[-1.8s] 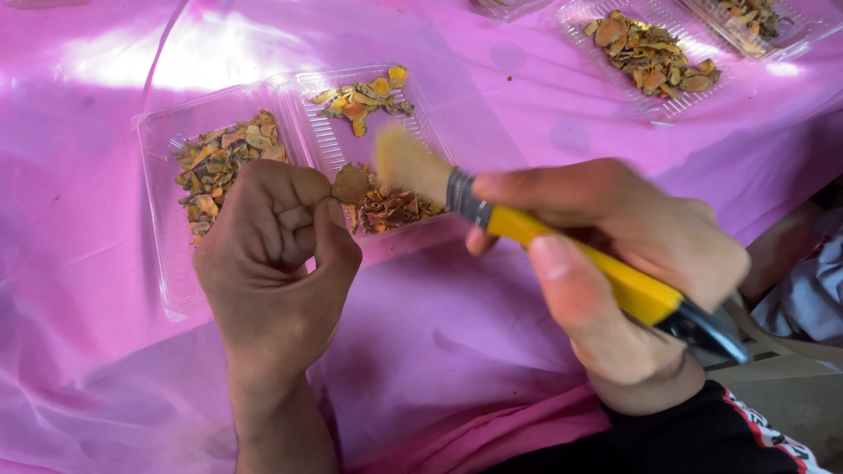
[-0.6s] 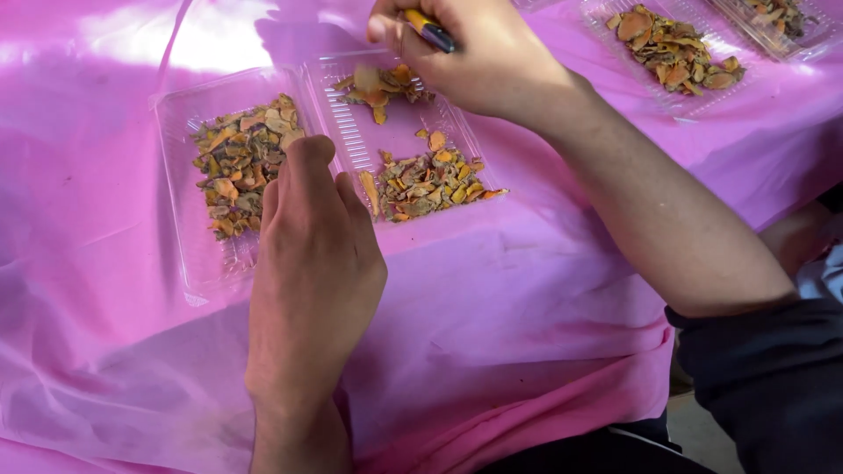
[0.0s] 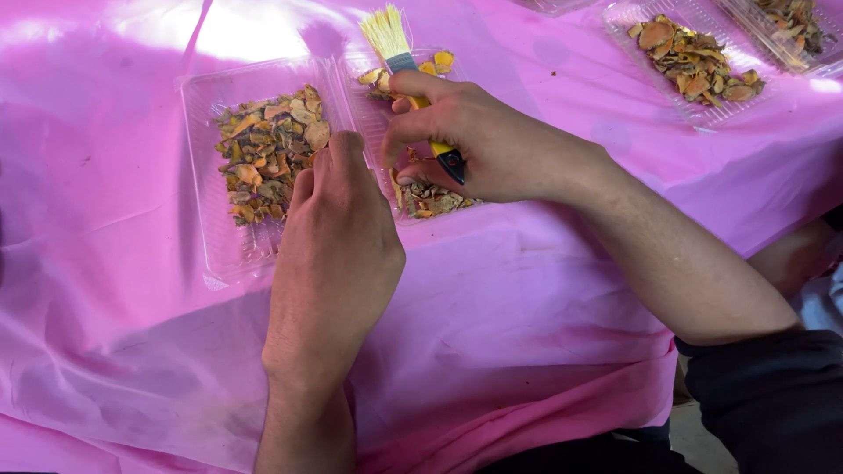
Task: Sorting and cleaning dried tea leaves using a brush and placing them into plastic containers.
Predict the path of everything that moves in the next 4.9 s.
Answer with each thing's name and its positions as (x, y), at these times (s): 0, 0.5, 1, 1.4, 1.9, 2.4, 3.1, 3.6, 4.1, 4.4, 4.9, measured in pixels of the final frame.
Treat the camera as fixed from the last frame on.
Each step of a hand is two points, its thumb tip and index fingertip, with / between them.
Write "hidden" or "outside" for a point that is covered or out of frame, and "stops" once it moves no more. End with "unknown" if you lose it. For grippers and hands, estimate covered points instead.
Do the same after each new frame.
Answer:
yellow-handled paintbrush: (418, 96) (505, 67) (521, 122) (543, 211) (559, 200) (586, 255) (602, 256) (466, 140) (525, 158) (515, 159) (645, 228)
long narrow dried slice: (395, 187) (420, 127) (414, 157) (400, 151) (381, 144) (376, 145) (375, 147) (417, 145) (466, 191) (463, 204) (411, 162)
left hand: (353, 216)/(372, 187) (390, 184)/(396, 188) (401, 182)/(405, 192) (379, 164)/(393, 182) (368, 168)/(379, 184) (363, 162)/(368, 186) (364, 156)/(382, 171) (412, 168)/(416, 188) (446, 211)/(446, 224) (442, 232)/(446, 231) (405, 198)/(399, 205)
right hand: (401, 169)/(395, 179) (434, 143)/(451, 138) (494, 137)/(442, 126) (587, 217)/(511, 169) (602, 210)/(537, 174) (572, 245)/(519, 225) (586, 258)/(525, 232) (443, 181)/(439, 174) (475, 179)/(470, 164) (474, 169)/(465, 163) (628, 224)/(590, 166)

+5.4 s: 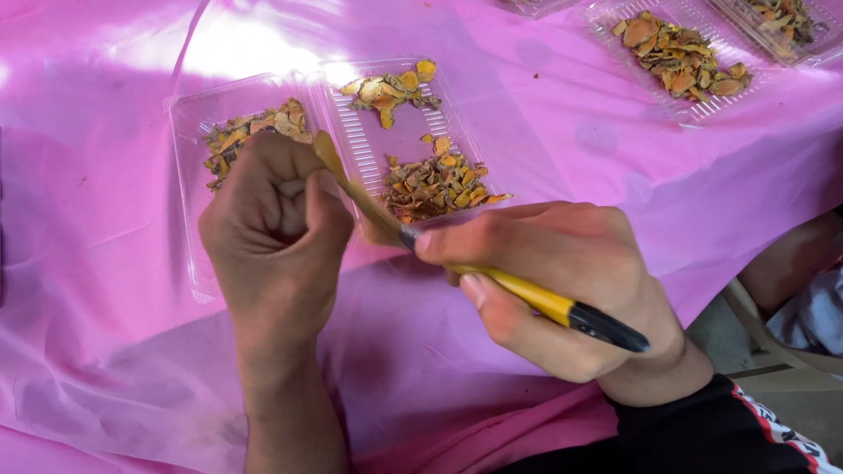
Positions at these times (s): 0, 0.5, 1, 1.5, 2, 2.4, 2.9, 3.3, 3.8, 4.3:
yellow-handled paintbrush: (498, 278) (530, 224) (443, 142) (443, 20) (462, 89) (458, 85) (457, 124) (439, 152) (527, 255) (553, 233)
long narrow dried slice: (336, 166) (332, 168) (405, 174) (396, 37) hidden hidden hidden hidden hidden hidden
round orange dried slice: (441, 145) (441, 145) (441, 145) (441, 145) (441, 145) (445, 131) (405, 160) (379, 171) (366, 169) (380, 175)
left hand: (325, 180)/(323, 208) (320, 179)/(315, 211) (403, 208)/(389, 219) (377, 203)/(363, 225) (382, 230)/(384, 238) (380, 218)/(375, 242) (361, 192)/(370, 207) (376, 189)/(370, 211) (358, 203)/(345, 216) (364, 204)/(349, 216)
right hand: (489, 269)/(437, 235) (527, 248)/(489, 183) (421, 183)/(415, 174) (392, 55)/(393, 64) (446, 142)/(436, 134) (433, 143)/(430, 137) (413, 164)/(403, 143) (415, 177)/(386, 149) (547, 276)/(496, 214) (568, 246)/(502, 196)

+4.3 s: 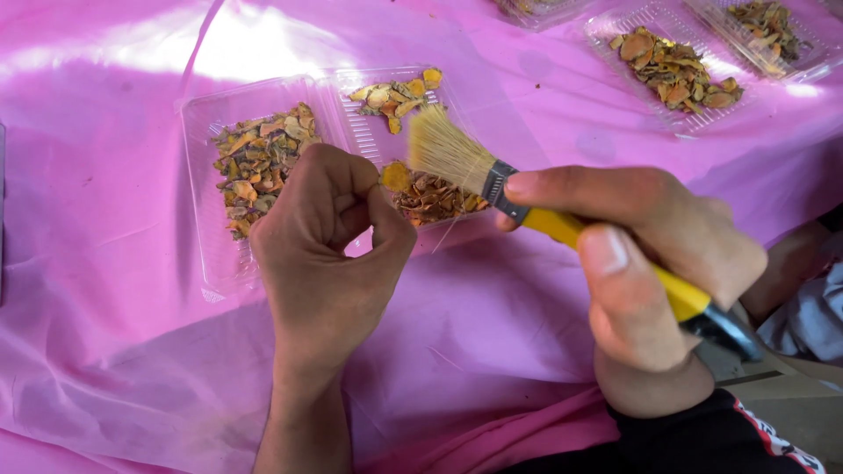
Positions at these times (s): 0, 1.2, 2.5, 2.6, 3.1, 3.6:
yellow-handled paintbrush: (573, 230) (488, 148) (551, 245) (558, 242) (544, 234) (553, 250)
round orange dried slice: (395, 176) (433, 199) (385, 187) (395, 179) (386, 167) (391, 165)
left hand: (381, 203)/(370, 214) (426, 211)/(418, 221) (382, 201)/(369, 228) (384, 203)/(381, 225) (384, 182)/(374, 210) (380, 188)/(384, 204)
right hand: (590, 241)/(522, 195) (453, 197)/(441, 177) (529, 259)/(509, 210) (523, 236)/(492, 209) (522, 247)/(520, 185) (507, 235)/(482, 212)

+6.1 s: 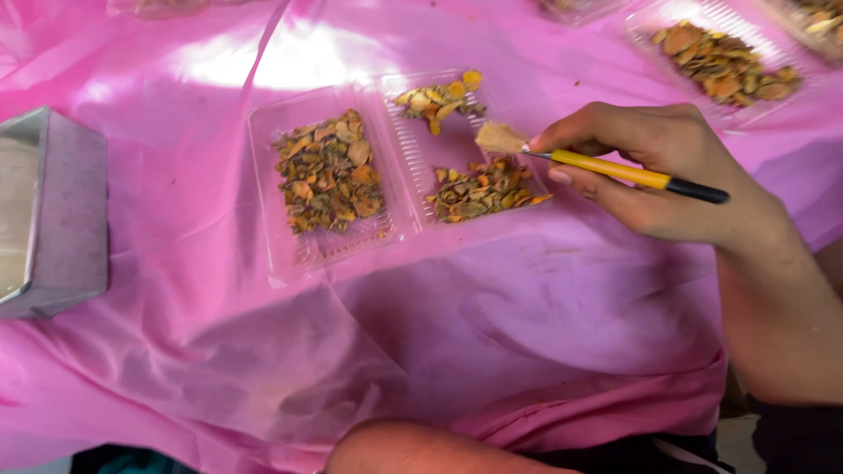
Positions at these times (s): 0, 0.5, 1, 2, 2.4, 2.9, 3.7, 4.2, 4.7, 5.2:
yellow-handled paintbrush: (599, 166) (498, 177) (490, 186) (529, 164) (644, 159) (646, 136) (606, 226) (627, 232) (662, 221) (668, 251)
dark brown dried slice: hidden hidden hidden (472, 183) (455, 159) (457, 171) (454, 187) (458, 168) (471, 181) (476, 187)
right hand: (563, 176)/(544, 153) (472, 213)/(466, 208) (461, 216)/(465, 221) (496, 172)/(485, 176) (596, 168)/(560, 124) (582, 141)/(564, 122) (586, 226)/(560, 193) (596, 222)/(581, 189) (624, 204)/(611, 170) (627, 226)/(600, 196)

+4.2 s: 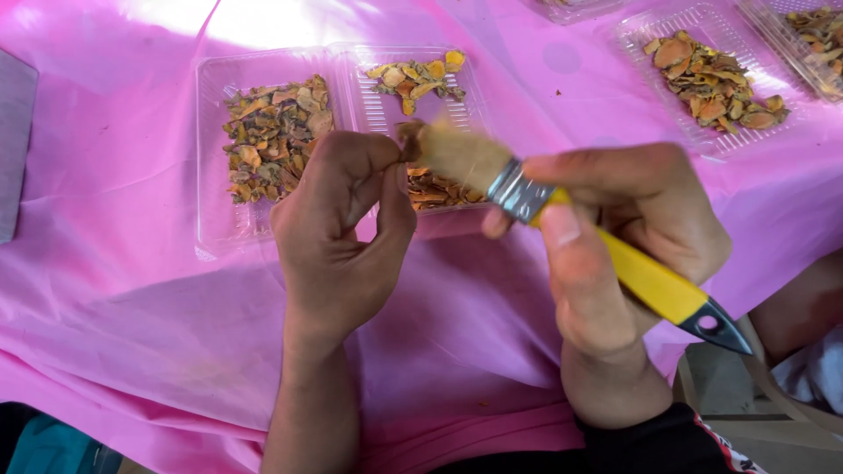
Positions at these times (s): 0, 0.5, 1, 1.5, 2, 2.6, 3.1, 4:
yellow-handled paintbrush: (580, 230) (620, 223) (622, 257) (554, 154) (522, 181) (574, 249) (596, 223) (587, 257)
dark brown dried slice: (410, 140) (424, 157) (429, 165) (433, 166) (447, 177) (434, 172) (424, 168) (413, 157)
left hand: (390, 175)/(394, 178) (397, 174)/(407, 175) (406, 176)/(411, 179) (412, 170)/(412, 194) (446, 191)/(452, 172) (423, 181)/(417, 202) (404, 178)/(411, 186) (395, 169)/(400, 165)
right hand: (546, 215)/(537, 177) (581, 199)/(573, 160) (581, 223)/(557, 187) (505, 177)/(500, 145) (471, 179)/(465, 174) (547, 241)/(544, 188) (553, 214)/(555, 166) (541, 238)/(538, 196)

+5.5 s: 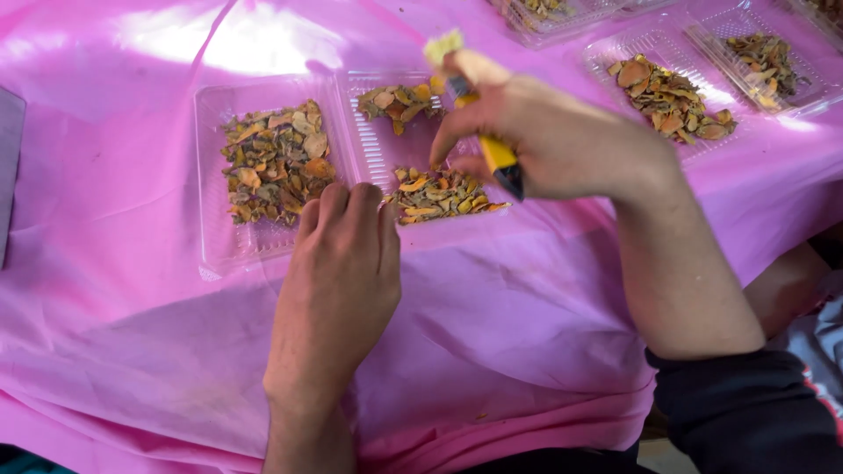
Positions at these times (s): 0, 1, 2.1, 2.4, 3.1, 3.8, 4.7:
yellow-handled paintbrush: (479, 118) (454, 147) (552, 139) (550, 140) (525, 148) (518, 221) (510, 188)
small pale dried slice: hidden hidden hidden hidden (451, 175) (406, 158) (445, 191)
left hand: (391, 218)/(387, 227) (407, 207)/(408, 219) (370, 225)/(387, 238) (422, 191)/(413, 209) (437, 203)/(444, 204) (396, 183)/(391, 197) (434, 206)/(436, 226)
right hand: (447, 166)/(428, 170) (428, 177)/(419, 173) (526, 138)/(499, 142) (512, 146)/(489, 142) (466, 157)/(470, 150) (496, 212)/(473, 182) (465, 182)/(450, 177)

